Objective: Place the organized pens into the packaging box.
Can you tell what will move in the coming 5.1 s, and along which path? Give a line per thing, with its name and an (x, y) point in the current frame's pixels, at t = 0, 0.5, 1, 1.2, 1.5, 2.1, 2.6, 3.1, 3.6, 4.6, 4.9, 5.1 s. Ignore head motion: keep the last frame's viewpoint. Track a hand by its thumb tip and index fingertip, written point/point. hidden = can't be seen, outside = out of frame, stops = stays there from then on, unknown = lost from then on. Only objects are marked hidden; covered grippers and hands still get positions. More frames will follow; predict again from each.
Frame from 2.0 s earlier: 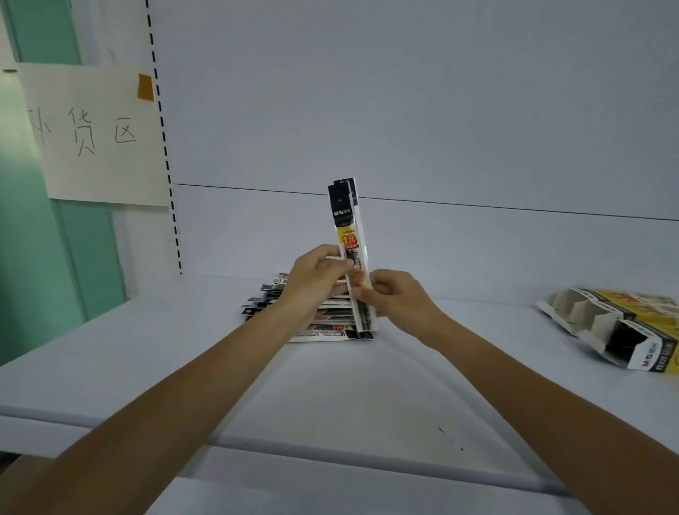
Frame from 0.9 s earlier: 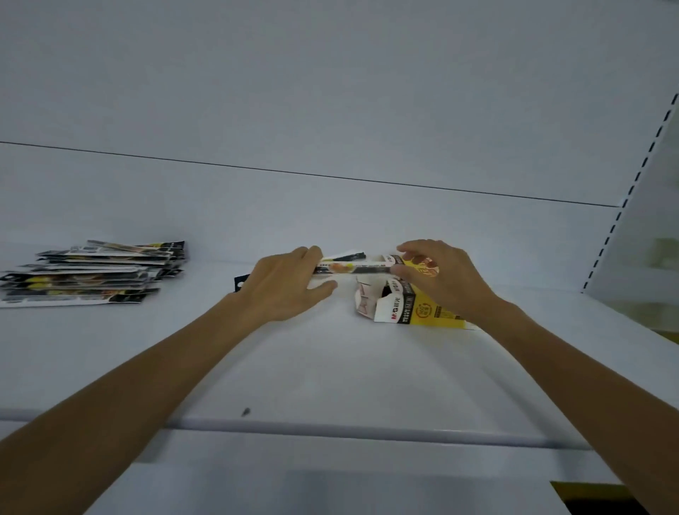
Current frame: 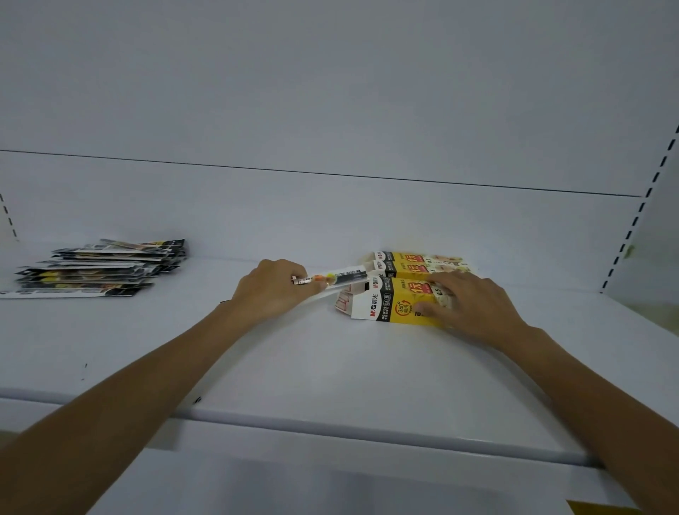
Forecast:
bunch of slim pen packets: (302, 285) (308, 294) (297, 289) (303, 286) (304, 282) (312, 289) (310, 291) (313, 293) (330, 293) (296, 289) (303, 292) (308, 298)
left hand: (325, 276)/(302, 293) (331, 280)/(319, 284) (312, 276)/(323, 276) (306, 274)/(325, 263) (318, 263)/(322, 272) (325, 273)/(324, 290) (323, 275)/(325, 292) (322, 279)/(324, 298) (341, 281)/(342, 295) (297, 272)/(300, 291) (307, 273)/(307, 293) (308, 279)/(308, 298)
right hand: (413, 300)/(423, 273) (412, 301)/(424, 273) (427, 286)/(431, 266) (452, 278)/(459, 255) (454, 283)/(447, 281) (452, 281)/(445, 291) (456, 288)/(446, 294) (456, 284)/(452, 302) (451, 284)/(448, 303) stops

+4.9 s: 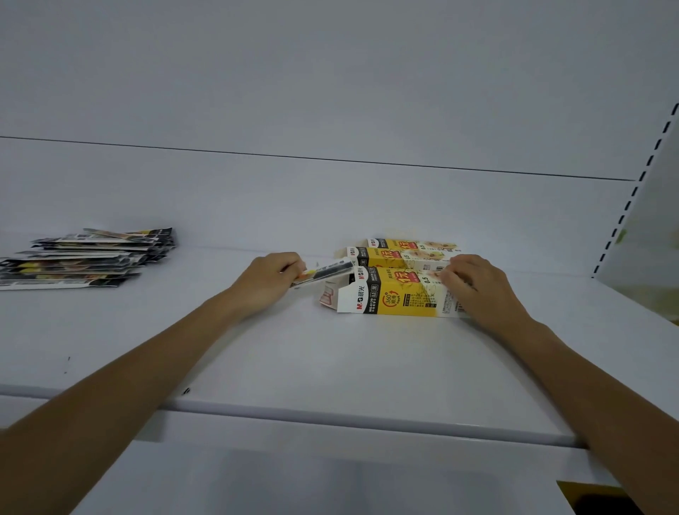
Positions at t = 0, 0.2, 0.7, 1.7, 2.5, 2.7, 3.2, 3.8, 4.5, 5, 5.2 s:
bunch of slim pen packets: (295, 280) (300, 286) (299, 286) (344, 279) (336, 277) (334, 276) (321, 280) (326, 276) (321, 276) (331, 273) (330, 269)
yellow and white pen box: (401, 292) (400, 292) (401, 292) (400, 292) (397, 292) (396, 291) (396, 292) (401, 292) (385, 296) stops
left hand: (298, 260)/(299, 281) (300, 267)/(300, 287) (294, 265)/(292, 286) (337, 265)/(335, 281) (342, 263)/(338, 280) (330, 247)/(335, 252) (302, 273)/(298, 272) (319, 274)/(315, 266) (334, 282)/(334, 278) (336, 282)/(342, 282) (334, 281)/(341, 276)
right hand: (442, 271)/(443, 291) (443, 272)/(442, 291) (444, 272)/(440, 289) (441, 273)/(435, 286) (434, 271)/(443, 289) (433, 270)/(434, 281) (447, 269)/(453, 273) (453, 271)/(454, 282) (440, 268)/(452, 292) (443, 269)/(456, 286) (444, 267)/(457, 284)

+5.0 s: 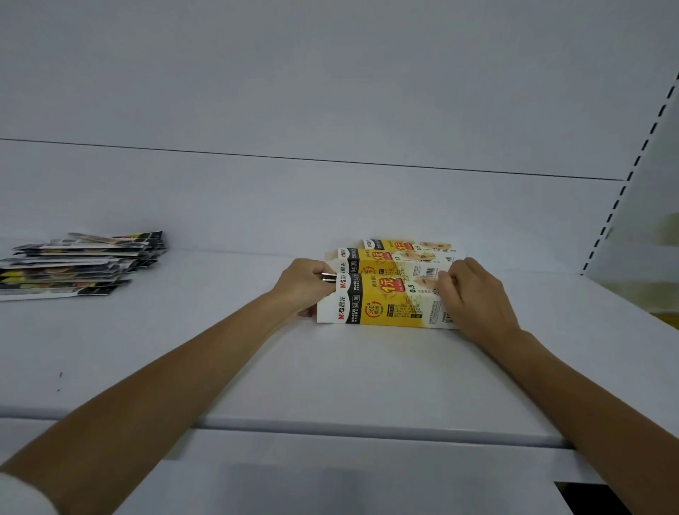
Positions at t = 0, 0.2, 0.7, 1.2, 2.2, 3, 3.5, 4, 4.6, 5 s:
bunch of slim pen packets: (329, 277) (328, 274) (337, 277) (341, 277) (344, 279) hidden hidden hidden hidden hidden
yellow and white pen box: (386, 301) (384, 295) (393, 294) (396, 295) (396, 294) (391, 293) (392, 290) stops
left hand: (334, 286)/(340, 286) (332, 285)/(339, 280) (335, 282)/(342, 279) (341, 277)/(347, 277) (339, 279)/(344, 278) (336, 298)/(358, 291) (358, 303)/(368, 301) (247, 297)/(259, 283) outside outside/(1, 260)
right hand: (441, 272)/(453, 288) (441, 269)/(454, 286) (448, 271)/(459, 285) (448, 269)/(461, 286) (450, 268)/(462, 285) (442, 274)/(451, 282) (440, 273)/(447, 267) (353, 233)/(364, 194) (109, 246)/(123, 218) (66, 274)/(80, 257)

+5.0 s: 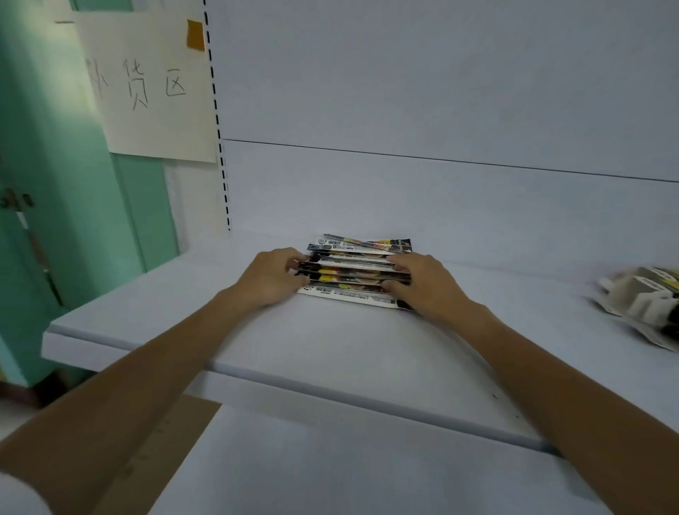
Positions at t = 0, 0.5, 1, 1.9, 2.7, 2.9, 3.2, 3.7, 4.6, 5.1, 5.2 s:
yellow and white pen box: (649, 298) (649, 298) (649, 298) (649, 298) outside outside outside outside outside outside outside
bunch of slim pen packets: (350, 275) (355, 276) (358, 273) (531, 273) (644, 311) (648, 310) (617, 317) (644, 285) (650, 343) outside outside
left hand: (309, 277)/(308, 259) (312, 279)/(314, 257) (317, 270)/(317, 262) (501, 289)/(513, 252) (646, 315)/(621, 304) (674, 327)/(623, 300) (633, 318)/(592, 308) (648, 299)/(618, 296) (631, 344)/(633, 345) outside/(657, 327) outside
right hand: (383, 280)/(382, 263) (386, 298)/(392, 280) (390, 283)/(386, 274) (569, 270)/(566, 254) outside outside outside outside outside outside outside

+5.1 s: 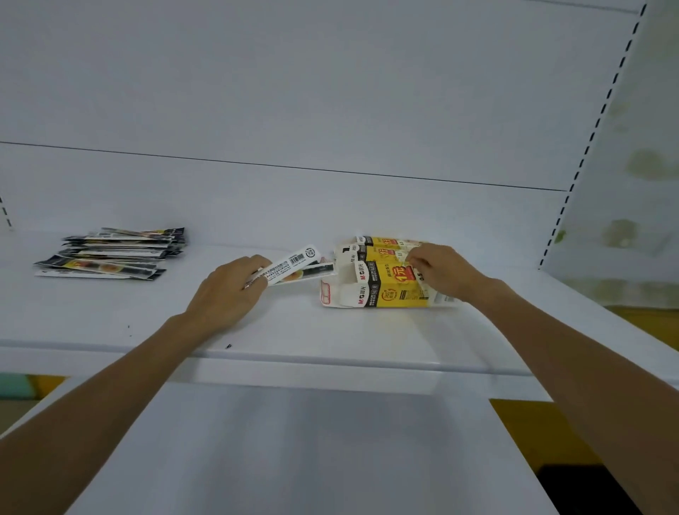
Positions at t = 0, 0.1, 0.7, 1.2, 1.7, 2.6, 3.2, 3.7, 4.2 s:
yellow and white pen box: (396, 285) (398, 294) (394, 295) (392, 290) (385, 290) (377, 288) stops
bunch of slim pen packets: (278, 272) (291, 282) (319, 304) (304, 308) (299, 288) (311, 296) (318, 299) hidden hidden
left hand: (262, 275)/(274, 268) (277, 279)/(291, 273) (313, 295)/(328, 287) (291, 306)/(277, 287) (279, 298)/(291, 278) (295, 291)/(302, 284) (312, 292)/(317, 283) (332, 296)/(331, 299) (345, 294)/(336, 284)
right hand: (418, 256)/(414, 268) (415, 264)/(408, 276) (402, 270)/(415, 288) (428, 256)/(439, 279) (413, 270)/(433, 293) (422, 263)/(430, 257) (426, 268)/(430, 269) (426, 264)/(434, 268) (422, 265)/(434, 248)

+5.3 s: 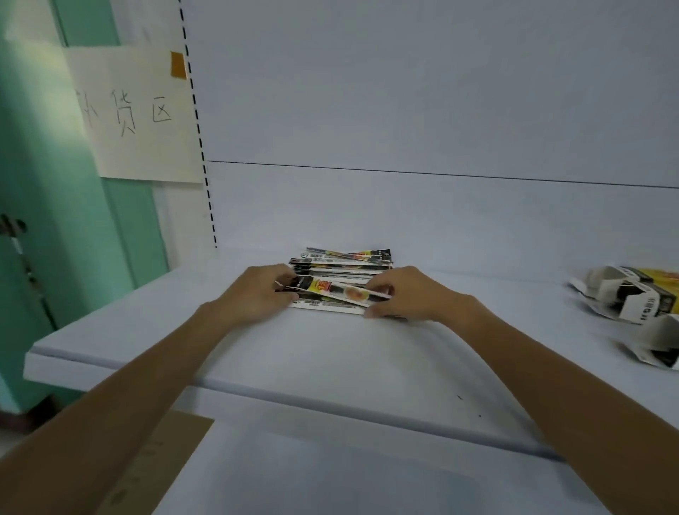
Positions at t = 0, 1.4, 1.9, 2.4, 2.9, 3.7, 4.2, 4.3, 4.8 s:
yellow and white pen box: (661, 344) (661, 344) (661, 344) (661, 344) (661, 344) (661, 344) outside outside outside
bunch of slim pen packets: (335, 291) (330, 279) (331, 285) (333, 277) (402, 281) (618, 308) (639, 338) (641, 340) (642, 316)
left hand: (296, 293)/(298, 279) (278, 275)/(287, 265) (294, 288)/(300, 274) (308, 290)/(316, 252) (364, 287)/(382, 271) (571, 315)/(574, 305) (619, 325)/(604, 309) (616, 330)/(617, 313) (623, 315)/(619, 297)
right hand: (361, 313)/(366, 297) (372, 277)/(379, 273) (367, 285)/(372, 293) (364, 266)/(364, 261) (420, 295)/(431, 275) outside outside stops

